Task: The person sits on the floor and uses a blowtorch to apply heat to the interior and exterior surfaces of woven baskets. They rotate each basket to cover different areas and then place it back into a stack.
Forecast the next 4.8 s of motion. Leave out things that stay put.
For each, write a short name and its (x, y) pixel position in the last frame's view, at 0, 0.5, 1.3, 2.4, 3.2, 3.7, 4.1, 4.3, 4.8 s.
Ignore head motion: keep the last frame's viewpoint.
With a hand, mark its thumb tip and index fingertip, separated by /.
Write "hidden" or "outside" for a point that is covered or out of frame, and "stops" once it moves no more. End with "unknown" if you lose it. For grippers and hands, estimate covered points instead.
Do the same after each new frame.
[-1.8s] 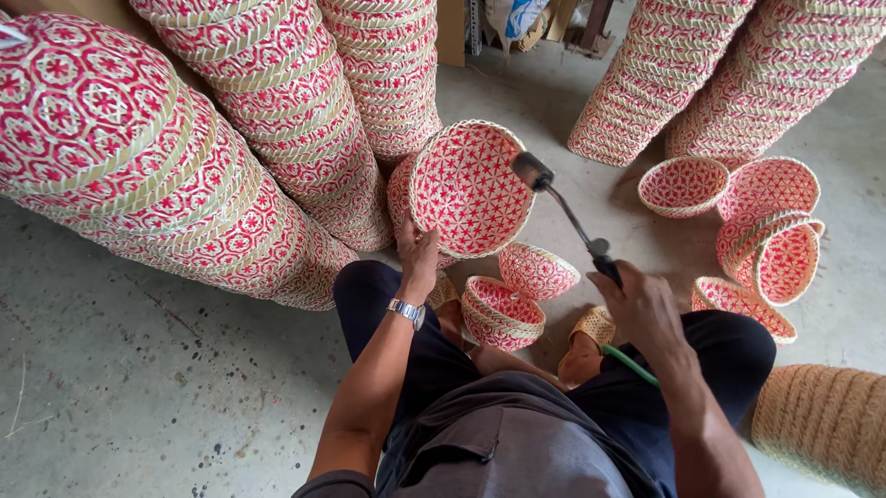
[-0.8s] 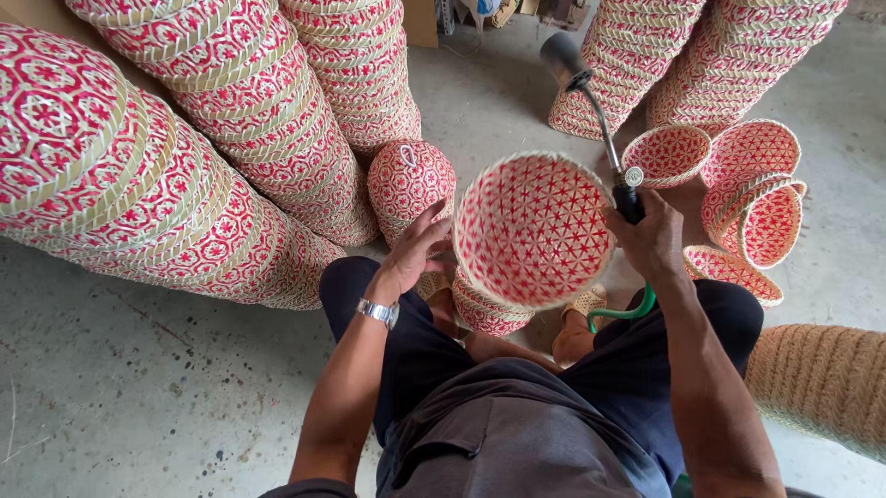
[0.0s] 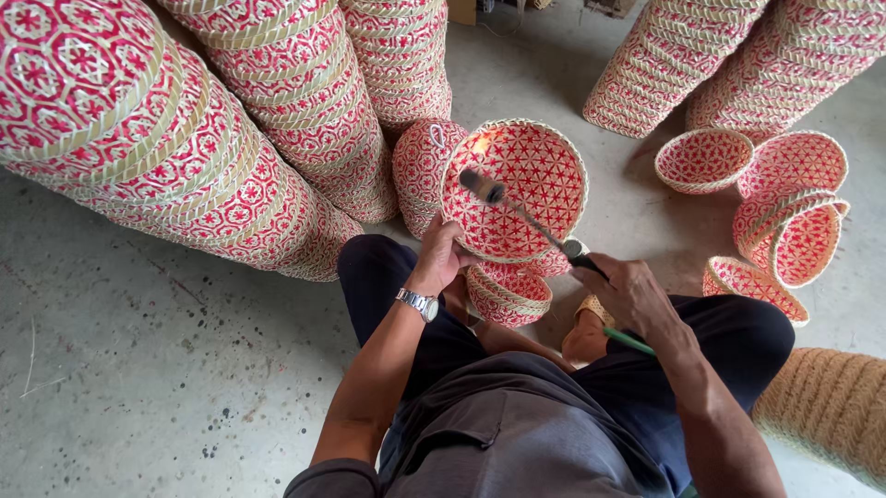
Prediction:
gas blowtorch with green hose: (540, 228) (576, 189) (550, 207) (573, 214) (574, 191) (590, 197) (595, 202) (601, 202) (609, 181)
red patterned woven basket: (515, 191) (493, 187) (487, 155) (450, 139) (467, 154) (460, 143) (444, 128) (435, 115) (446, 121)
left hand: (462, 226)/(466, 205) (454, 219)/(446, 201) (454, 209)/(441, 182) (434, 208)/(408, 179) (448, 216)/(423, 185) (442, 206)/(408, 176) (424, 192)/(396, 167) (401, 171)/(389, 152) (405, 166)/(392, 150)
right hand: (579, 276)/(580, 264) (595, 239)/(616, 245) (578, 255)/(596, 261) (600, 271)/(613, 269) (597, 246)/(613, 249) (613, 257)/(631, 261) (619, 268)/(627, 265) (628, 260)/(635, 263) (637, 247)/(644, 243)

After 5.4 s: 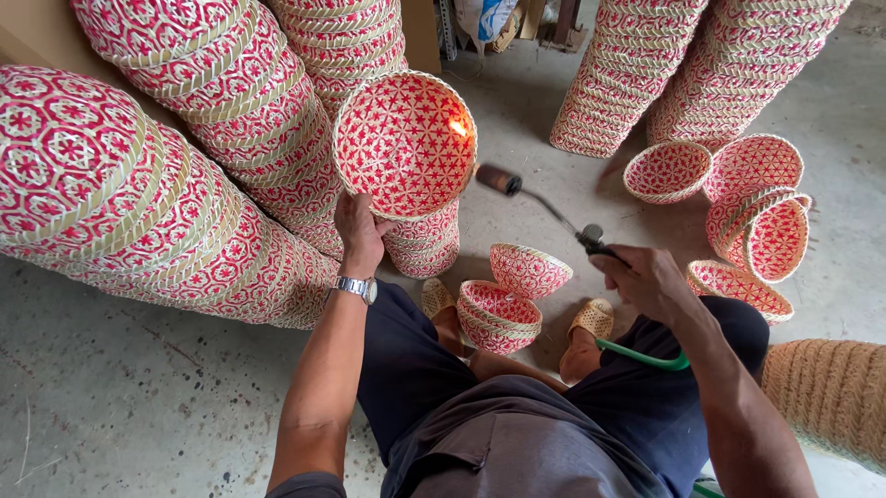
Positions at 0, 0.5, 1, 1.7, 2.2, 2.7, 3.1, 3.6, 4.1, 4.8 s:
gas blowtorch with green hose: (556, 214) (668, 170) (576, 207) (650, 148) (582, 147) (593, 140) (515, 234) (558, 233) (564, 214) (516, 235)
red patterned woven basket: (404, 145) (413, 148) (412, 145) (458, 204) (516, 236) (478, 205) (454, 182) (412, 175) (426, 178) (472, 185)
left hand: (363, 188)/(361, 177) (343, 174)/(316, 140) (363, 194)/(361, 179) (396, 203)/(397, 194) (466, 183)/(449, 156) (450, 249)/(449, 236) (429, 228)/(411, 211) (388, 215)/(375, 207) (389, 204)/(381, 192) (427, 209)/(427, 201)
right hand: (596, 261)/(601, 272) (687, 237)/(681, 267) (618, 258)/(629, 281) (633, 227)/(643, 238) (581, 214)/(595, 229) (611, 201)/(612, 215) (549, 270)/(563, 265) (604, 272)/(605, 274) (603, 254)/(619, 282) (554, 265)/(563, 263)

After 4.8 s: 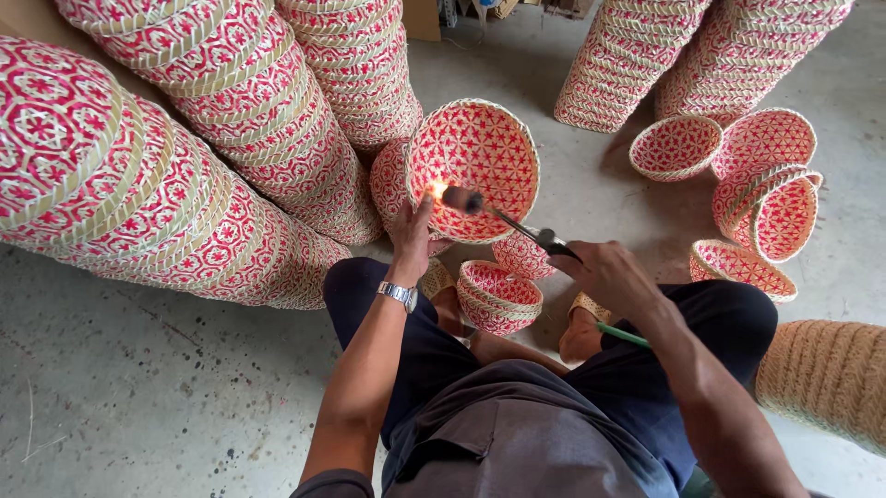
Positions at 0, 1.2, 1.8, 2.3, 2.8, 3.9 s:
gas blowtorch with green hose: (516, 225) (579, 161) (595, 202) (560, 221) (640, 136) (601, 112)
red patterned woven basket: (472, 172) (478, 206) (442, 196) (414, 169) (412, 152) (394, 173)
red patterned woven basket: (523, 255) (523, 255) (523, 255) (523, 255) (523, 255) (536, 230)
left hand: (425, 196)/(425, 187) (492, 266)/(492, 253) (408, 220)/(416, 217) (367, 198)/(363, 182) (373, 182)/(371, 171) (520, 218)/(498, 206)
right hand: (556, 258)/(564, 256) (600, 228)/(604, 229) (640, 245)/(647, 275) (614, 264)/(623, 285) (662, 191)/(657, 209) (612, 154)/(609, 170)

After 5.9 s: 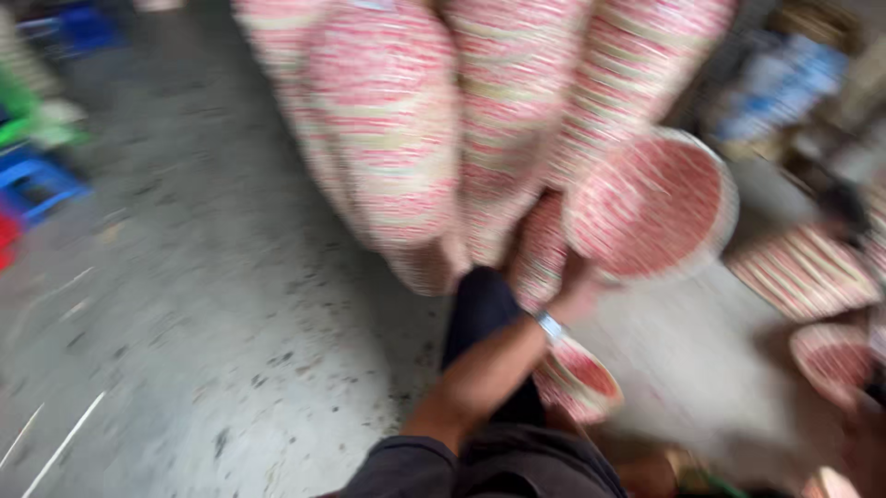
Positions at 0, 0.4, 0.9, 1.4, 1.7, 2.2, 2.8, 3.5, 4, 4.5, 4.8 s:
gas blowtorch with green hose: (872, 284) (852, 430) (875, 390) (870, 431) (870, 419) (785, 372) outside (875, 386) (700, 392) (711, 396) (704, 368)
red patterned woven basket: (651, 205) (719, 230) (736, 272) (724, 285) (714, 293) (734, 312) (773, 367) (728, 451) (695, 326) (658, 260) (665, 267)
left hand: (623, 279)/(611, 251) (647, 278)/(637, 241) (651, 307)/(643, 261) (638, 289)/(639, 248) (634, 289)/(638, 246) (645, 323)/(654, 292) (695, 407)/(703, 393) (638, 378)/(645, 356) (612, 334)/(619, 321) (595, 301)/(585, 272) (608, 313)/(594, 280)
right hand: (823, 443)/(821, 455) outside (857, 469)/(863, 479) outside (864, 490)/outside (781, 450)/(800, 450) (825, 439)/(831, 459) (849, 469)/(871, 477) (727, 465)/(740, 470) (744, 479)/(757, 474) (718, 440)/(738, 447)

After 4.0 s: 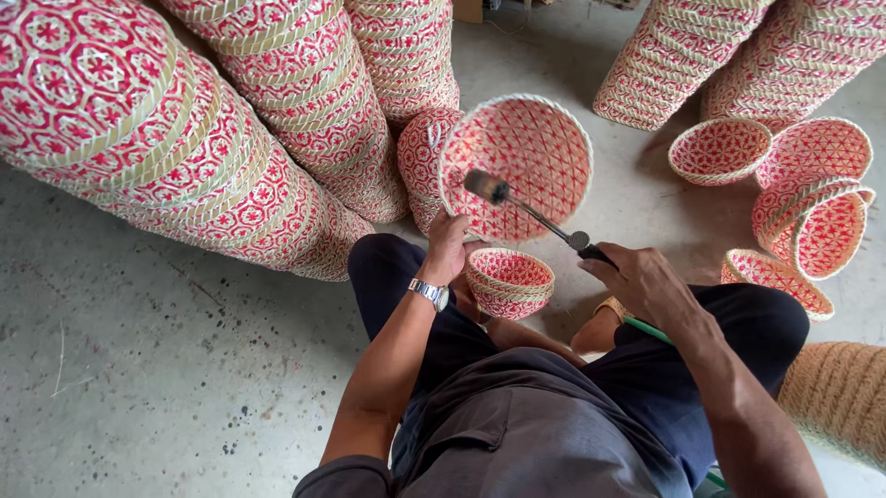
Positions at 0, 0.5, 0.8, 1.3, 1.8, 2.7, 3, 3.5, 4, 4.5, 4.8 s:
gas blowtorch with green hose: (544, 221) (550, 220) (535, 201) (588, 209) (595, 201) (623, 199) (620, 195) (602, 189) (655, 142) (629, 139) (590, 208)
red patterned woven basket: (516, 167) (455, 129) (462, 132) (438, 127) (461, 139) (464, 141) (465, 143) (509, 165) (537, 241) (544, 203) (501, 184)
left hand: (468, 215)/(470, 200) (436, 197)/(415, 175) (450, 201)/(426, 178) (433, 198)/(419, 179) (430, 194)/(425, 179) (412, 175)/(414, 166) (413, 172)/(412, 163) (449, 183)/(456, 176) (488, 187)/(470, 206) (563, 277)/(565, 257) (506, 248)/(511, 234)
right hand: (586, 265)/(599, 261) (598, 269)/(607, 258) (570, 251)/(588, 246) (619, 272)/(624, 264) (625, 259)/(633, 259) (650, 255)/(661, 286) (651, 250)/(660, 280) (617, 247)/(629, 247) (631, 220)/(654, 235) (618, 208)/(628, 220) (628, 242)/(639, 238)

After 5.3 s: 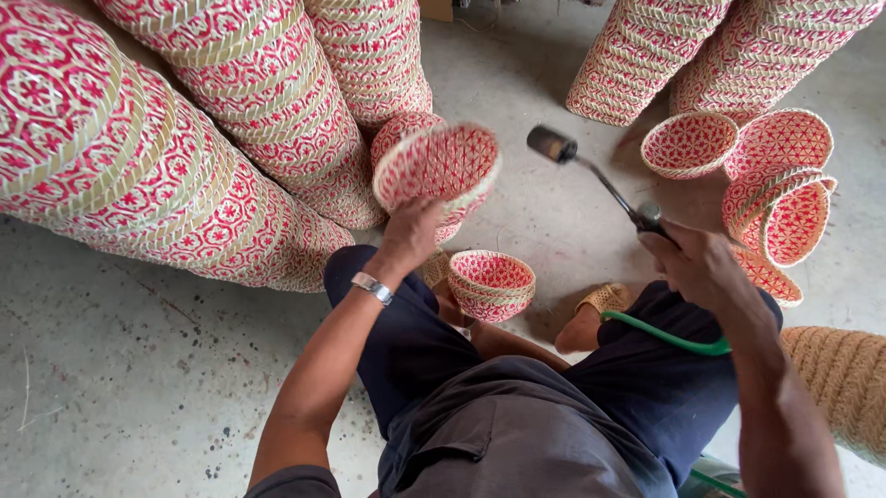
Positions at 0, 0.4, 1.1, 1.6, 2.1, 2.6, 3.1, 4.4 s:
gas blowtorch with green hose: (612, 190) (603, 194) (605, 191) (580, 236) (600, 205) (598, 183) (567, 211) (566, 235)
red patterned woven basket: (438, 172) (433, 180) (419, 153) (419, 155) (411, 140) (426, 169) (442, 164) (409, 156)
left hand: (439, 220)/(444, 209) (381, 185)/(388, 192) (346, 187)/(369, 167) (347, 178)/(371, 158) (321, 150)/(338, 144) (366, 161)/(376, 179) (394, 170)/(404, 182) (334, 168)/(352, 151)
right hand: (641, 241)/(651, 258) (653, 240)/(664, 272) (654, 242)/(661, 271) (634, 272)/(642, 295) (662, 254)/(666, 286) (654, 230)/(655, 254) (629, 249)/(633, 258) (626, 273)/(630, 285)

